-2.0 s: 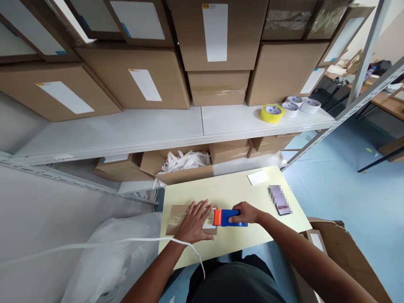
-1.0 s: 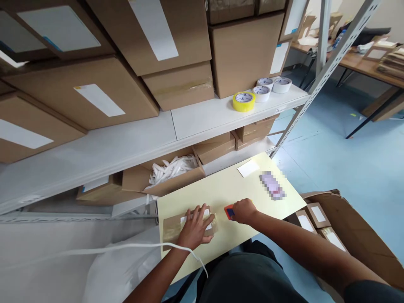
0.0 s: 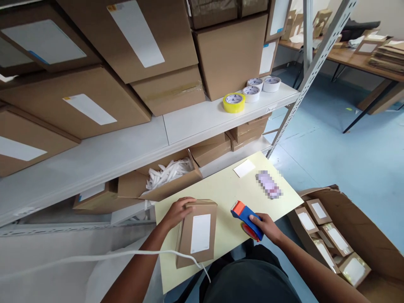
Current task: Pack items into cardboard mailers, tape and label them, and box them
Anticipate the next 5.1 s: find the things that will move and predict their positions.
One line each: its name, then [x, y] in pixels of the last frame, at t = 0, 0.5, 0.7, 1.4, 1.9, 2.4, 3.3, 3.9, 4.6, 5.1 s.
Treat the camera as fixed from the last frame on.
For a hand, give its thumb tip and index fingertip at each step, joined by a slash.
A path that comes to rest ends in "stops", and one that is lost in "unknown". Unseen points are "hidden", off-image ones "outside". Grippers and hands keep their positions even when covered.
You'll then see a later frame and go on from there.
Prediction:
blue and orange tape dispenser: [247, 221] [246, 221] [244, 221] [236, 235] [228, 229] [225, 231] [223, 234] [238, 247] [236, 232] [235, 228]
left hand: [193, 206]/[196, 202] [185, 208]/[187, 207] [194, 201]/[195, 198] [214, 205]/[216, 212] [208, 202]/[207, 205] [205, 204]/[204, 204] [201, 236]/[208, 216] [194, 228]/[194, 216] [214, 221]/[215, 217] [196, 205]/[194, 200]
right hand: [249, 215]/[252, 226] [250, 210]/[250, 223] [248, 210]/[248, 224] [238, 231]/[242, 240] [230, 218]/[230, 229] [226, 218]/[225, 227] [224, 220]/[220, 228] [237, 232]/[234, 240] [236, 217]/[232, 225] unknown

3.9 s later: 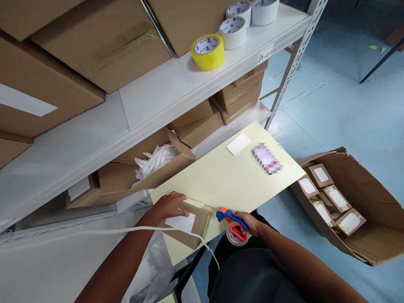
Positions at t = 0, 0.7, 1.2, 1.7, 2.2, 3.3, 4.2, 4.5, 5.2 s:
small cardboard mailer box: [186, 221] [185, 220] [187, 220] [192, 210] [189, 212] [187, 207] [196, 208] [196, 209] [195, 214]
blue and orange tape dispenser: [234, 226] [232, 212] [230, 209] [228, 205] hidden [237, 212] [234, 210] [230, 225] [236, 176]
left hand: [187, 214]/[188, 201] [208, 205]/[209, 200] [186, 191]/[185, 186] [199, 185]/[198, 182] [200, 198]/[200, 187] [214, 196]/[216, 192] [211, 184]/[213, 184] [211, 184]/[213, 185] [188, 186]/[194, 185]
right hand: [233, 211]/[230, 220] [231, 198]/[227, 206] unknown

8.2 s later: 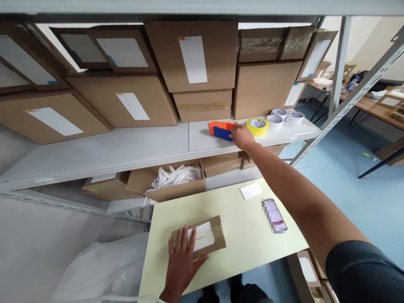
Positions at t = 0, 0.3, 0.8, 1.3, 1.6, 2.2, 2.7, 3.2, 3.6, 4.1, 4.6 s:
blue and orange tape dispenser: [229, 148] [225, 131] stops
white shipping label: [251, 191] [251, 191] [238, 204] [236, 210] [237, 209] [222, 200] [226, 199] [223, 204] [202, 198] [185, 206] [168, 219]
stack of white labels: [251, 191] [251, 191] [238, 204] [236, 211] [239, 210] [243, 209] [247, 197] [248, 197] [251, 191] stops
left hand: [205, 252]/[196, 229] [207, 243]/[204, 224] [232, 217]/[235, 210] [240, 221]/[243, 215] [243, 211]/[239, 215] [218, 193]/[217, 192] [222, 194]/[220, 191] [219, 194]/[216, 192] [197, 191]/[194, 192] [165, 203]/[165, 200] [132, 224]/[139, 215]

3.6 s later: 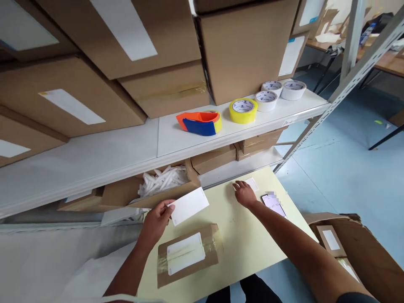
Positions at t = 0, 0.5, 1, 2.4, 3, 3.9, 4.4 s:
white shipping label: [189, 206] [132, 251] outside outside outside [175, 283] [172, 268]
left hand: [176, 204]/[176, 203] [109, 249]/[121, 234] [56, 294]/[81, 265] outside outside [159, 284]/[162, 276] [161, 266]/[162, 262]
right hand: [236, 191]/[231, 185] [173, 248]/[182, 243] outside/[139, 296] [146, 194]/[154, 194] [131, 213]/[139, 210] [192, 273]/[200, 274] [185, 259]/[192, 256]

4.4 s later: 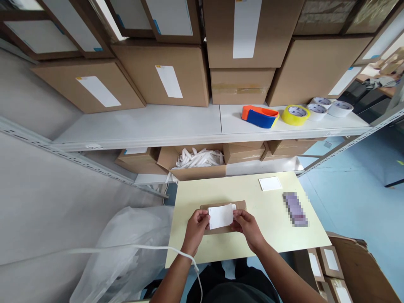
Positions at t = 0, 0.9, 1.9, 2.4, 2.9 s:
small cardboard mailer box: [223, 216] [223, 216] [223, 216] [214, 217] outside
white shipping label: [221, 217] [221, 216] [219, 214] [217, 216] outside
left hand: [212, 214]/[208, 214] [209, 225]/[213, 214] [211, 222]/[212, 209] [208, 218]/[192, 202] unknown
right hand: [233, 213]/[233, 215] [223, 227]/[218, 212] [217, 230]/[218, 211] [238, 228]/[252, 208] outside

